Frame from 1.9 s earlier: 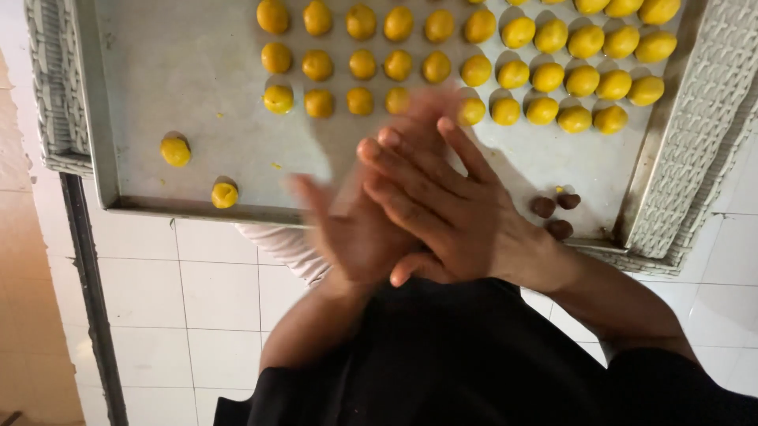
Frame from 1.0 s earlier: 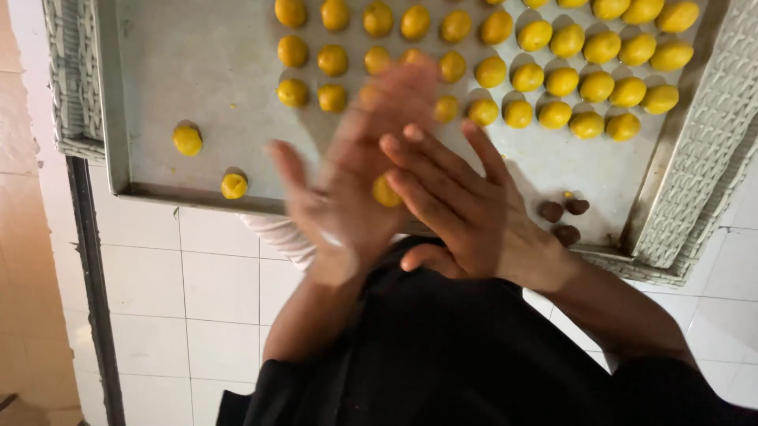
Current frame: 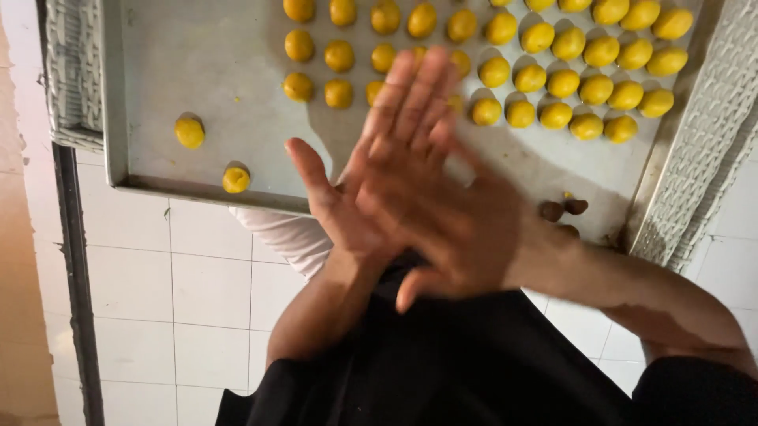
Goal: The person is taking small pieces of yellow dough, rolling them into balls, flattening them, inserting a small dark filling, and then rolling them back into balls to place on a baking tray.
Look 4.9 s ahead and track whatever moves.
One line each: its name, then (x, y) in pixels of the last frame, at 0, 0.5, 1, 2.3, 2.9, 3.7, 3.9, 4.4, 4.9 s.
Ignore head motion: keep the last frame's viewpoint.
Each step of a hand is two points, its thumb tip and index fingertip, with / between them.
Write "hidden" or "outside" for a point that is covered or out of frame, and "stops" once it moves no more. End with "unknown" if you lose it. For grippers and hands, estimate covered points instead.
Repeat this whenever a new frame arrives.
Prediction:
yellow dough ball: hidden hidden hidden hidden (387, 175) (388, 212) (388, 222) (393, 193) (396, 170)
left hand: (316, 141)/(416, 104) (317, 205)/(387, 97) (310, 131)/(397, 72) (279, 156)/(419, 78) (251, 116)/(387, 49) (287, 174)/(377, 75) (272, 199)/(359, 98) (319, 172)/(424, 100) (332, 110)/(424, 60)
right hand: (392, 303)/(354, 188) (368, 285)/(349, 153) (385, 295)/(351, 168) (395, 332)/(370, 214) (405, 279)/(383, 162) (408, 336)/(375, 233) (416, 325)/(388, 219) (403, 324)/(382, 226) (449, 236)/(457, 108)

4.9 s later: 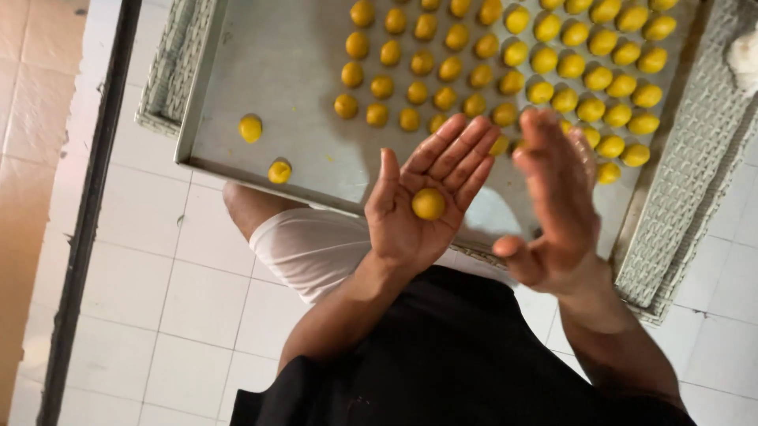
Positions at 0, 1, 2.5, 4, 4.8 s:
left hand: (385, 148)/(460, 121) (332, 171)/(415, 128) (279, 166)/(357, 101) (285, 164)/(372, 107) (372, 160)/(427, 116)
right hand: (487, 252)/(502, 152) (393, 271)/(385, 175) (372, 293)/(361, 199) (367, 294)/(354, 209) (414, 214)/(433, 183)

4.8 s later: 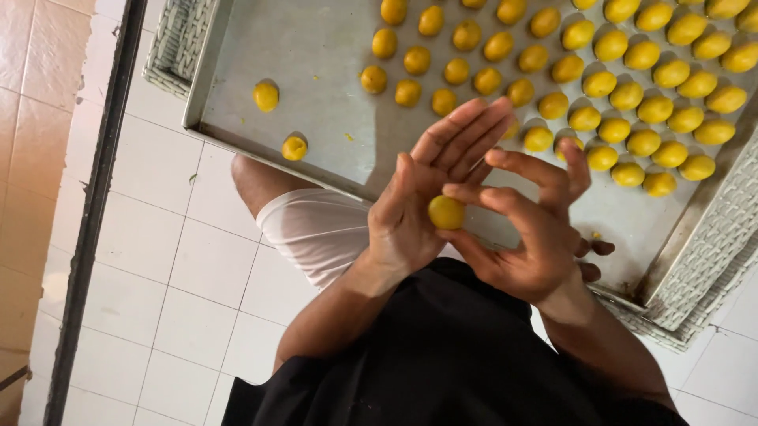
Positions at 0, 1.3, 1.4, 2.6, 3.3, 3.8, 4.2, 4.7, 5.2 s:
yellow dough ball: (447, 212) (483, 211) (484, 211) (485, 207) (484, 219) (483, 220) (479, 212) (479, 188) (479, 186)
left hand: (407, 157)/(475, 108) (470, 221)/(471, 191) (470, 221)/(471, 193) (469, 209)/(488, 186) (478, 229)/(474, 201) (478, 224)/(474, 205) (473, 215)/(468, 197) (476, 200)/(463, 185) (479, 201)/(461, 185)
right hand: (443, 216)/(472, 189) (473, 225)/(531, 190) (474, 226)/(531, 192) (475, 219)/(534, 193) (502, 219)/(529, 182) (495, 222)/(515, 193) (504, 208)/(538, 167) (494, 209)/(535, 172) (497, 208)/(538, 167)

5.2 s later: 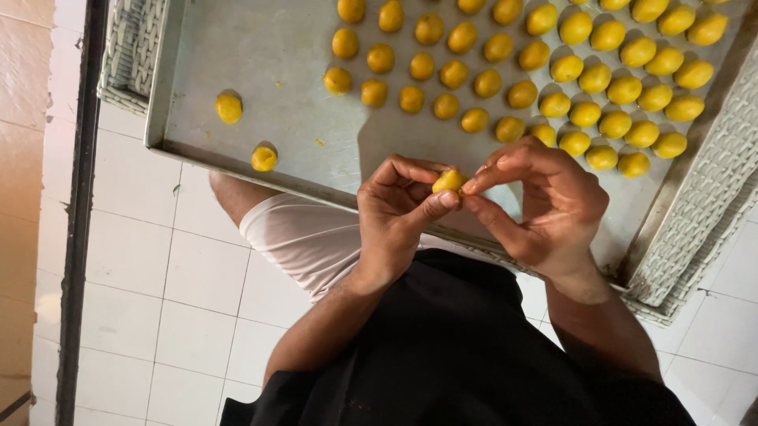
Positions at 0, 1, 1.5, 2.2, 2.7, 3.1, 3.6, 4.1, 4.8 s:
yellow dough ball: (448, 186) (457, 194) (456, 198) (459, 203) (462, 209) (462, 207) (466, 206) (459, 196) (463, 197)
left hand: (449, 201)/(431, 186) (452, 217)/(445, 176) (453, 221)/(447, 185) (447, 217)/(446, 183) (445, 211)/(453, 191) (445, 209)/(455, 185) (455, 217)/(457, 191) (449, 205)/(449, 183) (448, 205)/(451, 182)
right hand: (467, 207)/(502, 164) (479, 213)/(508, 164) (465, 217)/(506, 182) (474, 227)/(514, 169) (465, 223)/(498, 186) (472, 215)/(504, 170) (479, 209)/(513, 156) (453, 214)/(489, 191) (453, 222)/(499, 176)

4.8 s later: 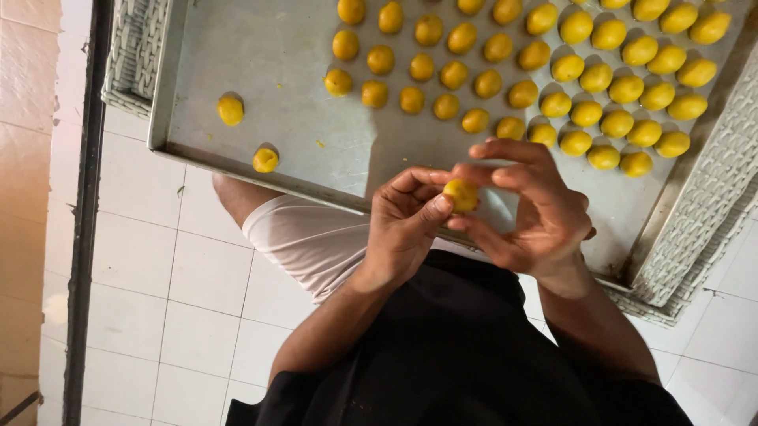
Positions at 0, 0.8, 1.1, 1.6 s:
left hand: (446, 204)/(450, 180) (446, 210)/(442, 169) stops
right hand: (451, 220)/(496, 174) (451, 209)/(482, 184) (453, 205)/(482, 185) (449, 215)/(489, 187)

